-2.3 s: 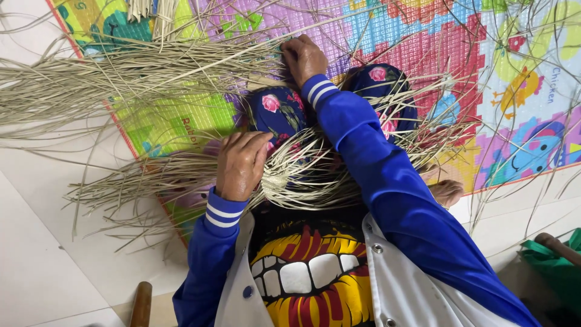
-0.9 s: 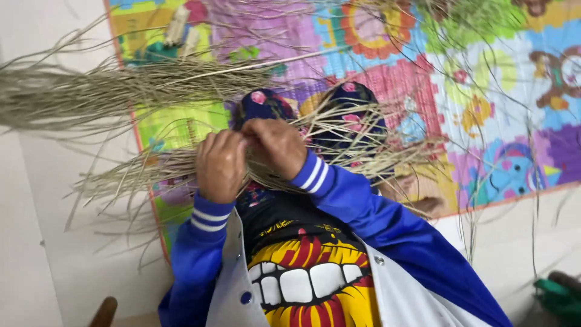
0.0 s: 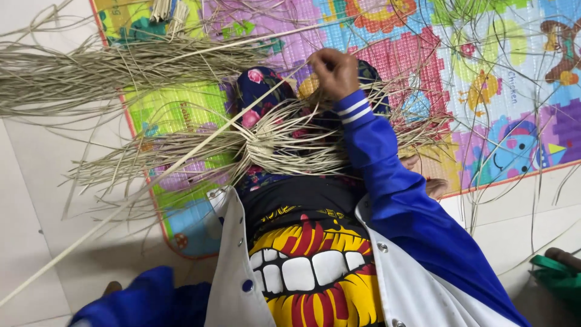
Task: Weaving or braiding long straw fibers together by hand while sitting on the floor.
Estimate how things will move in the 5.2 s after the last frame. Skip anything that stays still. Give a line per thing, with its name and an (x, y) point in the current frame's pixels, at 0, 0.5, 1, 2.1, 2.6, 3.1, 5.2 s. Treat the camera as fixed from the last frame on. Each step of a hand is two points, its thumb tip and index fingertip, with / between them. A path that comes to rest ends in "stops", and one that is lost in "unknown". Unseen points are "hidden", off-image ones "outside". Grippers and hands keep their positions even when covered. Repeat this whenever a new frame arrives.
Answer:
single long straw strand: (163, 174) (182, 97) (240, 115) (254, 137) (257, 139) (193, 144) (244, 150)
left hand: (138, 180)/(135, 157) (125, 157)/(123, 147) (192, 174)/(190, 179) (243, 152)/(247, 141) (243, 170)/(248, 166) (63, 254)/(61, 244) unknown
right hand: (314, 59)/(313, 63) (243, 90)/(236, 87) (319, 34)/(315, 30) (252, 147)/(245, 173) (268, 96)/(259, 108) (330, 52)/(320, 57) (403, 27)/(391, 28)

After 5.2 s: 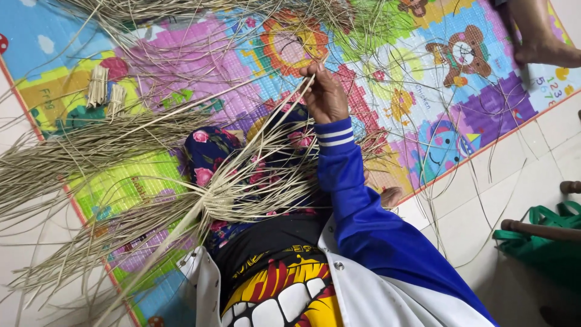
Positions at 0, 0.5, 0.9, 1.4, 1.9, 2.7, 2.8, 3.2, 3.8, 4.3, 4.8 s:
single long straw strand: (204, 200) (223, 206) (204, 199) (140, 143) (146, 179) (167, 178) (171, 175) (179, 182) (173, 191) (174, 201) (186, 173)
right hand: (323, 65)/(313, 68) (322, 68)/(316, 69) (322, 66)/(315, 68) (253, 98)/(258, 74) (174, 201)/(173, 194) (204, 186)/(208, 185) (207, 187)/(211, 186) (211, 190)/(213, 189) (205, 197)/(207, 193) (210, 206)/(203, 197) (219, 207)/(222, 204)

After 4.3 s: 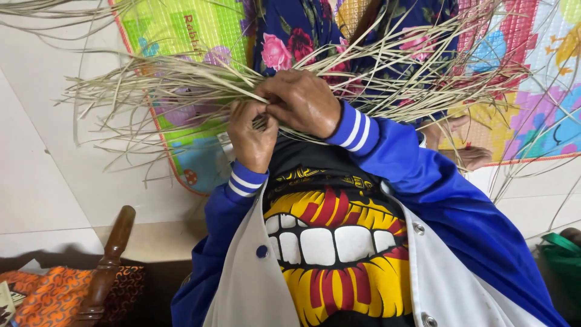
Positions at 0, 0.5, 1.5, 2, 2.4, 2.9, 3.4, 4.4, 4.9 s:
round woven straw piece with long loose fibers: (271, 107) (277, 103) (283, 100) (282, 100) (284, 99) (286, 97) (289, 94) (283, 97) (287, 93)
single long straw strand: (231, 87) (254, 57) (251, 83) (266, 81) (261, 90) (266, 108) (264, 133) (268, 152) (256, 155)
left hand: (266, 109)/(267, 108) (275, 109)/(272, 102) (273, 106)/(271, 103) (271, 105)/(270, 106) (273, 110)/(268, 109) (273, 111)/(272, 109) (275, 101)/(273, 107) (211, 109)/(214, 102) (284, 100)/(278, 110)
right hand: (269, 108)/(264, 94) (279, 113)/(283, 110) (285, 115)/(296, 115) (270, 111)/(272, 112) (285, 101)/(283, 92) (285, 99)/(288, 92) (280, 118)/(287, 120) (280, 117)/(285, 117) (285, 120)/(286, 112)

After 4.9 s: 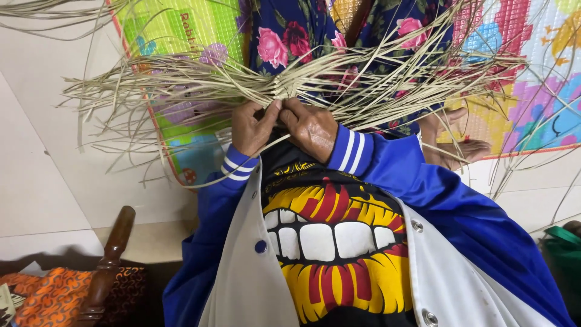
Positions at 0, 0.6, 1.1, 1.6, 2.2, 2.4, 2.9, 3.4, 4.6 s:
round woven straw piece with long loose fibers: (282, 94) (269, 56) (267, 58) (254, 61) (270, 66) (272, 65) (273, 63) (272, 62) (285, 71)
single long straw strand: (254, 156) (263, 141) (285, 156) (403, 64) hidden hidden hidden hidden hidden
left hand: (280, 101)/(274, 111) (265, 69)/(261, 92) (258, 71)/(256, 91) (241, 71)/(235, 99) (262, 78)/(261, 95) (262, 78)/(262, 91) (268, 79)/(265, 82) (264, 86)/(255, 84) (273, 78)/(275, 65)
right hand: (282, 120)/(282, 112) (418, 96)/(416, 90) (318, 122)/(319, 117) (461, 40)/(501, 19) (285, 96)/(273, 74) (287, 95)/(274, 72) (277, 87)/(268, 78) (272, 81)/(263, 74) outside

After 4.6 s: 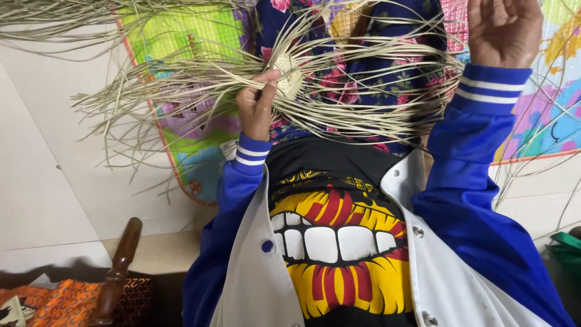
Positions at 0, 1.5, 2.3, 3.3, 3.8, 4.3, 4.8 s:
round woven straw piece with long loose fibers: (286, 79) (279, 85) (277, 87) (278, 96) (278, 97) (277, 94) (285, 97)
left hand: (275, 86)/(277, 74) (262, 85)/(268, 72) (267, 98)/(255, 96) (270, 101)/(266, 106) (272, 106)/(263, 113) (266, 103)/(256, 116) (275, 108)/(266, 121)
right hand: outside (260, 92)/(259, 88) (276, 86)/(278, 84) (283, 90)/(277, 85) (283, 97)/(282, 90) (287, 82)/(273, 75) (287, 82)/(282, 76)

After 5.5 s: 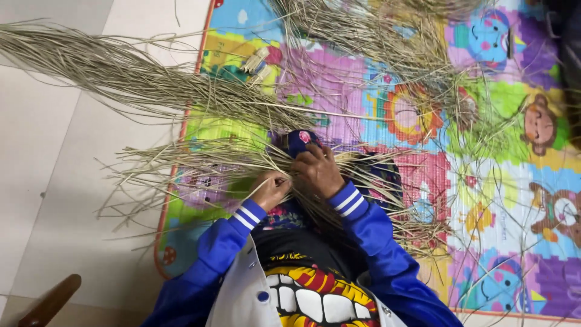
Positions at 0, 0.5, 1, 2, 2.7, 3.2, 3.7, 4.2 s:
round woven straw piece with long loose fibers: (295, 173) (295, 168) (299, 155) (305, 156) (326, 170) (315, 181) (305, 190) (307, 188)
left hand: (292, 180)/(287, 187) (290, 173)/(286, 179) (294, 165)/(290, 170) (295, 166)/(288, 163) (314, 178)/(310, 176) (298, 188)/(299, 183) (300, 194)/(295, 194) (298, 193)/(298, 188)
right hand: (298, 176)/(294, 168) (299, 163)/(297, 148) (303, 167)/(301, 164) (303, 189)/(304, 175) (321, 198)/(324, 178) (321, 195)/(320, 186) (306, 184)/(310, 187) (306, 188)/(307, 185)

